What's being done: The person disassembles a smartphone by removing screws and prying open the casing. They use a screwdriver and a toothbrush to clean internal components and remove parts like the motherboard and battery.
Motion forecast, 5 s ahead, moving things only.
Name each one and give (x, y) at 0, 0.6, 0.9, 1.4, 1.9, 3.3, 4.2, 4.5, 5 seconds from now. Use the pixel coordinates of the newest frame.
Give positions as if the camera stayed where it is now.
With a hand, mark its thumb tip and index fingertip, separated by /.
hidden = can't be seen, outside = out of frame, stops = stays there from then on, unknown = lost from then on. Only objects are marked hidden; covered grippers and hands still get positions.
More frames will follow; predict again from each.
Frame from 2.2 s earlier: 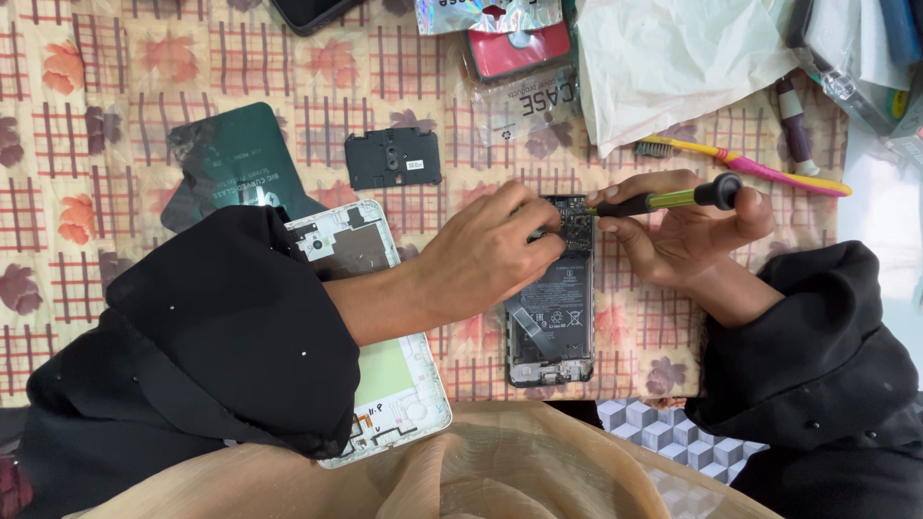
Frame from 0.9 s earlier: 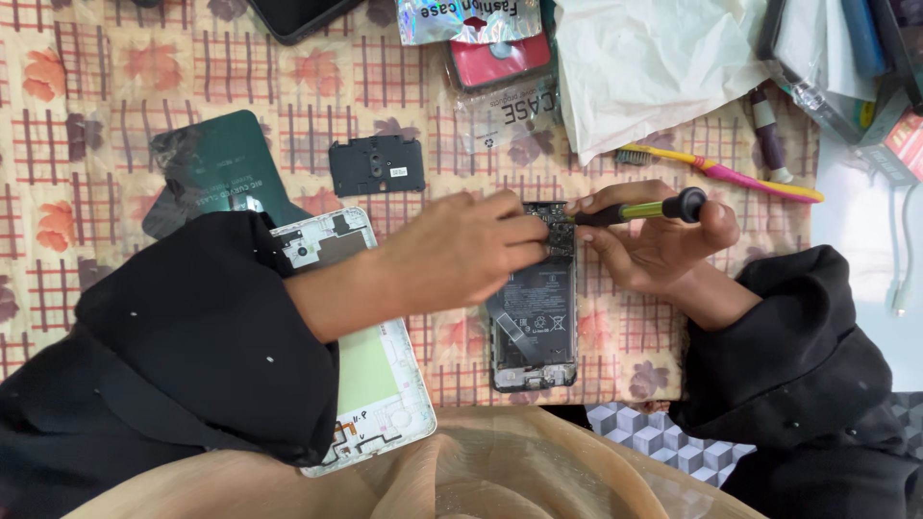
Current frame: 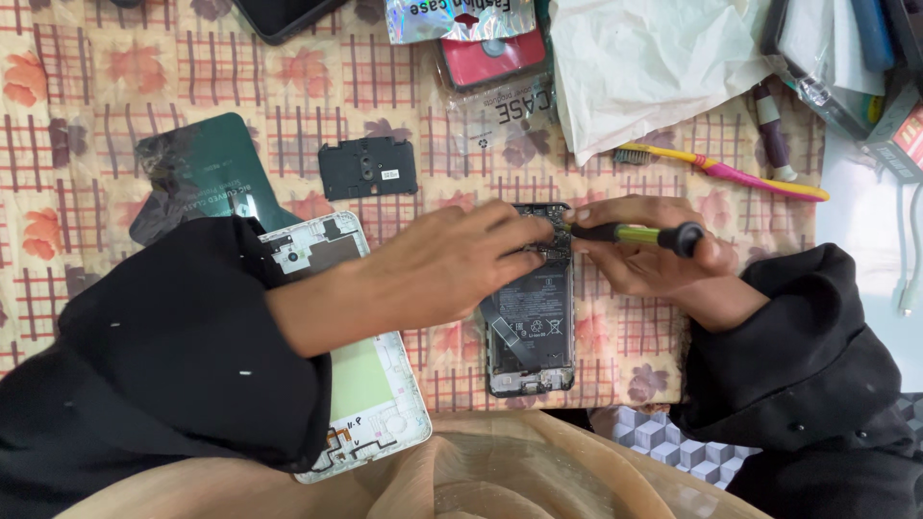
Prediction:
green and black screwdriver: (635, 234) (648, 223) (638, 230) (635, 247) (633, 257) (613, 268) (613, 246) (606, 254) (597, 270)
left hand: (509, 274)/(536, 252) (493, 298)/(476, 266) (505, 265)/(495, 255) (501, 289)/(486, 260) (493, 259)/(497, 256) (448, 307)/(502, 252) (505, 240)/(497, 228) (500, 272)/(501, 261) (502, 255)/(499, 235)
right hand: (587, 234)/(695, 232) (603, 234)/(710, 237) (606, 243)/(637, 209) (579, 242)/(684, 257) (577, 243)/(682, 273) (667, 303)/(587, 239) (565, 237)/(660, 255) (560, 242)/(640, 264) (642, 306)/(579, 239)

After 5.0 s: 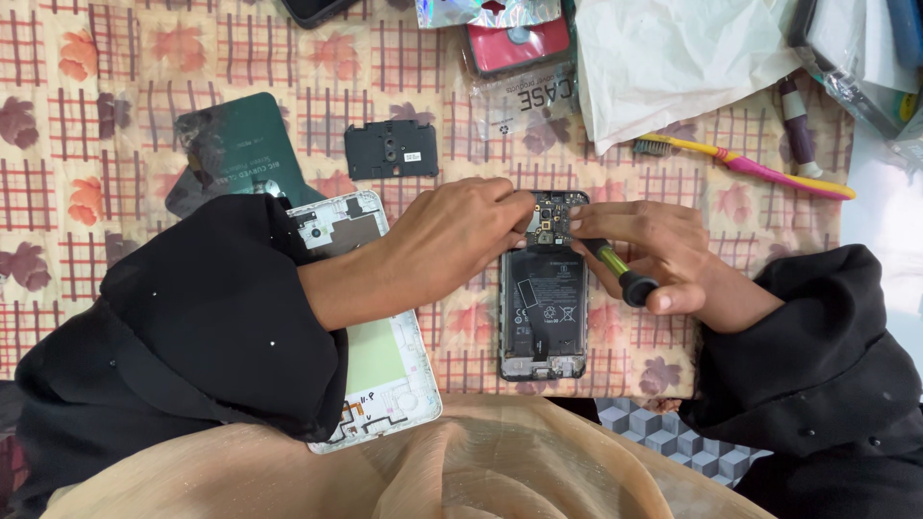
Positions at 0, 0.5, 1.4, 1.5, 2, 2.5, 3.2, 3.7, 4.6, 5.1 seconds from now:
green and black screwdriver: (611, 261) (608, 267) (643, 245) (630, 250) (607, 253) (634, 251) (637, 240) (621, 270) (597, 271) (654, 218)
left hand: (516, 242)/(513, 222) (491, 248)/(487, 247) (449, 293)/(515, 232) (451, 291)/(516, 231) (444, 315)/(510, 243) (461, 312)/(524, 240) (472, 249)/(520, 220) (454, 269)/(511, 232) (440, 266)/(517, 234) (452, 248)/(521, 223)
right hand: (655, 298)/(594, 229) (642, 309)/(590, 231) (725, 241)/(598, 237) (703, 254)/(597, 248) (569, 254)/(567, 239) (712, 252)/(590, 243) (610, 261)/(595, 218) (668, 287)/(583, 265) (629, 288)/(566, 259) (602, 225)/(736, 226)

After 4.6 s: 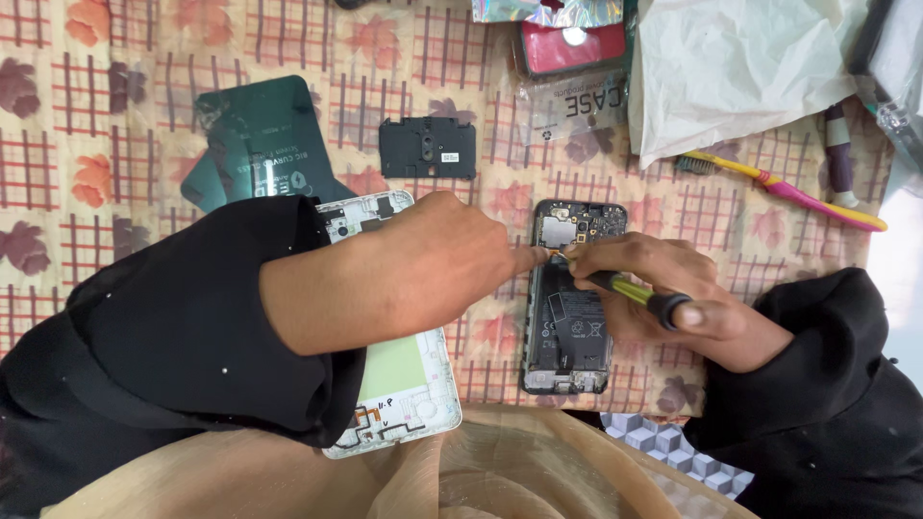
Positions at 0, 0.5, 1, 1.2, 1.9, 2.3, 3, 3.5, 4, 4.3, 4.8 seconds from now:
green and black screwdriver: (630, 290) (694, 240) (681, 241) (681, 244) (690, 243) (751, 206) (711, 226) (758, 211) (723, 221) (705, 237) (669, 229)
black motherboard cover plate: (427, 148) (427, 148) (427, 148) (427, 148) (427, 148) (427, 148) (532, 205) (572, 226) (585, 228) stops
left hand: (461, 271)/(542, 243) (475, 253)/(548, 232) (461, 265)/(548, 241) (508, 250)/(537, 232) (505, 258)/(546, 244) (511, 245)/(548, 226) (528, 247)/(532, 164) (572, 267)/(594, 174) (567, 251)/(580, 209) stops
right hand: (670, 313)/(594, 273) (632, 240)/(792, 259) (624, 238)/(769, 244) (623, 247)/(761, 256) (623, 244)/(771, 254) (673, 219)/(861, 211) (635, 246)/(797, 173) (703, 238)/(886, 210) (677, 216)/(807, 222) (670, 244)/(746, 240) (624, 237)/(733, 215)

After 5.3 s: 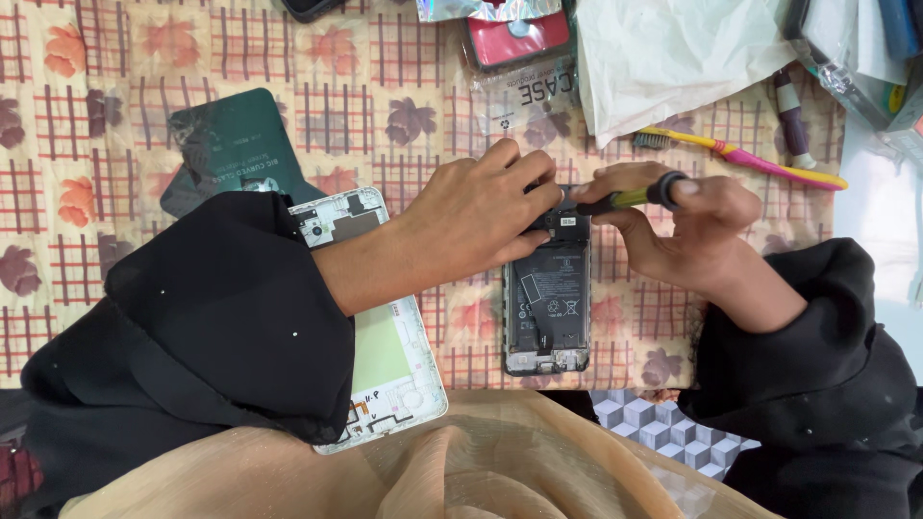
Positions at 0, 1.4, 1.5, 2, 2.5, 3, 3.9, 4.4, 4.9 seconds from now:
green and black screwdriver: (626, 198) (634, 199) (646, 174) (647, 192) (643, 194) (632, 239) (655, 222) (648, 218) (631, 217)
left hand: (536, 246)/(543, 198) (516, 249)/(548, 201) (517, 251)/(551, 200) (508, 244)/(533, 209) (508, 251)/(528, 211) (512, 250)/(530, 214) (517, 240)/(547, 205) (525, 240)/(550, 199) (528, 258)/(541, 189)
right hand: (590, 211)/(660, 183) (585, 217)/(676, 168) (597, 208)/(703, 135) (611, 216)/(690, 183) (605, 215)/(696, 182) (578, 239)/(616, 229) (591, 241)/(705, 200) (589, 245)/(674, 210) (590, 236)/(656, 197)

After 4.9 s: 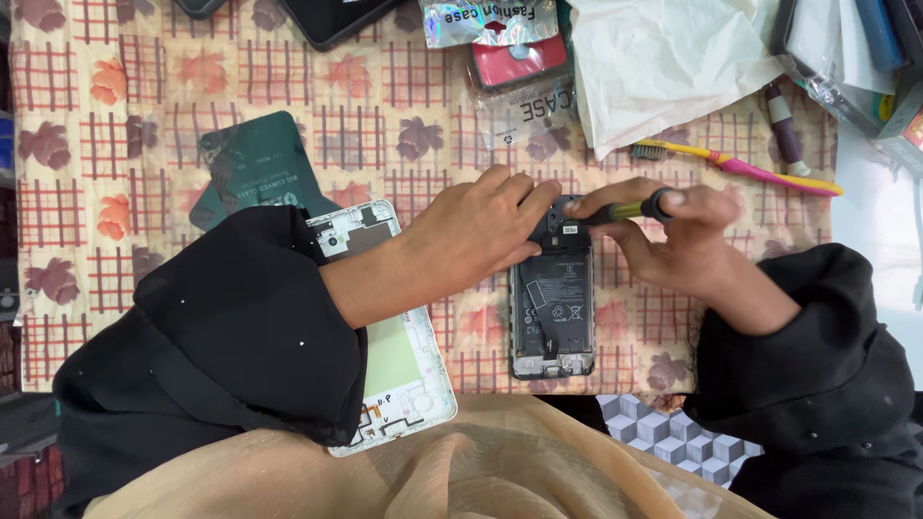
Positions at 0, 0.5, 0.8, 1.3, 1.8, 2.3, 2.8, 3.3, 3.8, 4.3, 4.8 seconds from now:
green and black screwdriver: (625, 211) (648, 202) (730, 193) (661, 217) (650, 219) (651, 226) (652, 217) (607, 212) (623, 218) stops
left hand: (529, 256)/(541, 189) (530, 263)/(530, 204) (535, 258)/(522, 211) (522, 232)/(517, 203) (540, 256)/(515, 204) (540, 254)/(527, 190) (541, 253)/(528, 192) (530, 258)/(535, 193) (530, 261)/(541, 193) (532, 253)/(535, 192) (533, 251)/(531, 195)
right hand: (588, 232)/(645, 189) (593, 218)/(687, 177) (655, 199)/(823, 170) (602, 234)/(709, 212) (603, 226)/(687, 212) (616, 236)/(677, 218) (656, 229)/(645, 194) (593, 234)/(628, 208) (597, 240)/(667, 216) (589, 243)/(647, 215) (595, 241)/(637, 213)

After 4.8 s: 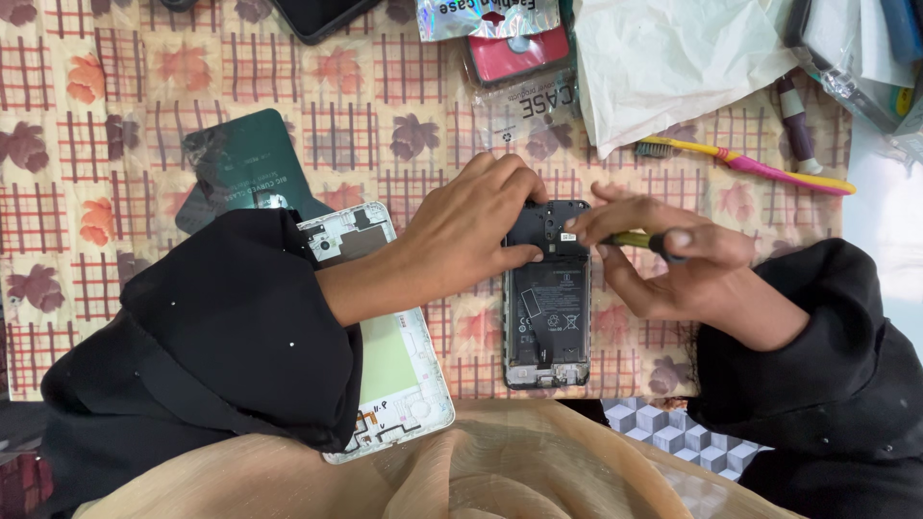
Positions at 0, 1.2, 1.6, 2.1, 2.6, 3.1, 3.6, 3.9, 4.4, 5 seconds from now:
green and black screwdriver: (630, 238) (616, 255) (636, 229) (620, 247) (629, 238) (628, 250) (700, 174) (690, 154) (647, 119) (676, 225)
left hand: (534, 261)/(532, 204) (505, 249)/(521, 203) (517, 233)/(536, 212) (526, 276)/(529, 192) (532, 269)/(541, 200) (532, 265)/(530, 241) (534, 267)/(537, 200) (536, 268)/(541, 203) stops
right hand: (598, 254)/(644, 232) (583, 276)/(657, 279) (599, 250)/(687, 225) (601, 260)/(678, 238) (606, 251)/(674, 235) (601, 261)/(652, 251) (645, 182)/(789, 125) (643, 165)/(768, 107) (605, 150)/(706, 62) (616, 240)/(745, 235)

